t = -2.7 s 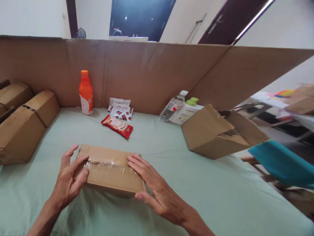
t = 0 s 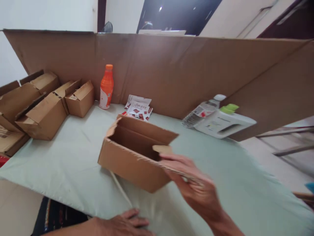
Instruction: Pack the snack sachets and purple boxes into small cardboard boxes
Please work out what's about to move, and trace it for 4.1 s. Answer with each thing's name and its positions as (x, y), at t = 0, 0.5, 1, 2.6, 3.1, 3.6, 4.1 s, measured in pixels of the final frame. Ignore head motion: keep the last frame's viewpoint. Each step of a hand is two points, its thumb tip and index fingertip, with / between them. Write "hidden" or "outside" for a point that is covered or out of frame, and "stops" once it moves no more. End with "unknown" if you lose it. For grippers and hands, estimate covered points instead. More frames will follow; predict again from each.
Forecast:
small cardboard box with torn flaps: (139, 154) (124, 151) (120, 150) (123, 149) (109, 161) (111, 162) (113, 162)
red snack packet: hidden hidden hidden (142, 120) (131, 134) (134, 135) (137, 132)
left hand: outside (75, 165)/(80, 159) (45, 195)/(51, 176) (86, 158)/(92, 161) (71, 166)/(80, 166) unknown
right hand: (163, 168)/(155, 166) (138, 180)/(129, 169) (130, 176)/(135, 176) (162, 115)/(153, 116) (128, 134)/(132, 128) (135, 140)/(138, 140) (137, 138)/(140, 138)

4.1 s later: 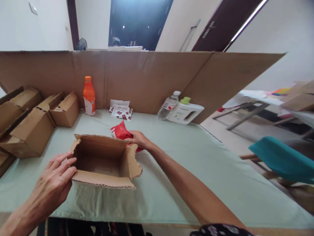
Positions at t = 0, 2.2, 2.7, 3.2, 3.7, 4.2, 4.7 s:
small cardboard box with torn flaps: (104, 161) (108, 159) (110, 161) (106, 159) (108, 160) (110, 160) (111, 159)
red snack packet: (124, 133) (112, 162) stops
white snack sachet: (122, 113) (122, 113) (113, 114) (110, 149) (105, 157) stops
white snack sachet: (120, 104) (120, 104) (120, 104) (120, 104) (120, 104) (120, 104) (143, 92)
left hand: (69, 171)/(77, 172) (90, 175)/(105, 168) (90, 181)/(107, 165) (92, 180)/(107, 166) (91, 177)/(108, 166) unknown
right hand: (124, 139)/(127, 138) (122, 113)/(124, 114) (113, 112)/(113, 113) (127, 150)/(119, 156) (124, 119)/(118, 120) (124, 102)/(125, 103) (141, 111)/(144, 110)

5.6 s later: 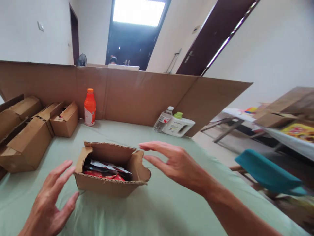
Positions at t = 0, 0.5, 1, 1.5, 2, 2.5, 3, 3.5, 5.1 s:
small cardboard box with torn flaps: (110, 170) (108, 170) (108, 170) (95, 168) (46, 149) stops
left hand: (73, 188)/(77, 168) (87, 169)/(80, 153) (87, 165)/(87, 153) (80, 191)/(79, 169) (57, 188)/(45, 174) (73, 204)/(77, 191) (76, 199)/(75, 189) (80, 203)/(77, 193) (66, 179)/(62, 176)
right hand: (143, 157)/(135, 150) (140, 188)/(127, 171) (132, 174)/(123, 158) (118, 166)/(114, 150) (66, 180)/(61, 168) (78, 216)/(74, 199) (78, 212)/(76, 198) (84, 218)/(80, 205) outside

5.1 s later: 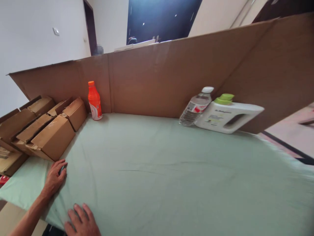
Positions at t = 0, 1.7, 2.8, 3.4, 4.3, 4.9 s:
left hand: (68, 167)/(66, 163) (57, 153)/(35, 149) (68, 157)/(66, 148) (89, 139)/(85, 132) (89, 142)/(84, 132) (89, 141)/(84, 131)
right hand: outside/(65, 225) (64, 140)/(63, 141) (119, 114)/(117, 117) (65, 111)/(66, 112) (80, 118)/(77, 117) (76, 116)/(77, 113)

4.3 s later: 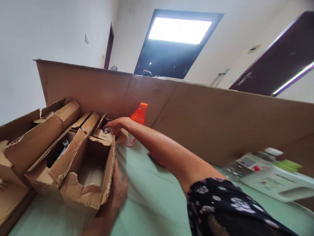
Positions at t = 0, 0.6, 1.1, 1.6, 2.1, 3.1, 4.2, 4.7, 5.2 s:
small taped cardboard box: (105, 130) (106, 130) (107, 131) (130, 124) (210, 226) (180, 200) outside outside outside
small cardboard box with torn flaps: (91, 174) (91, 174) (91, 174) (91, 174) (91, 174) (91, 174) (91, 174) (91, 174) (96, 164)
bunch of pink and red snack packets: hidden (105, 129) (105, 131) (130, 115) (197, 203) hidden (179, 141) stops
left hand: (122, 175)/(115, 158) (121, 174)/(114, 156) (124, 168)/(115, 155) (121, 165)/(112, 155) (145, 217)/(132, 180) (156, 227)/(135, 197) unknown
right hand: (111, 136)/(104, 132) (106, 131)/(106, 128) (105, 135)/(105, 132) (136, 118)/(127, 119) (203, 198)/(186, 193) unknown

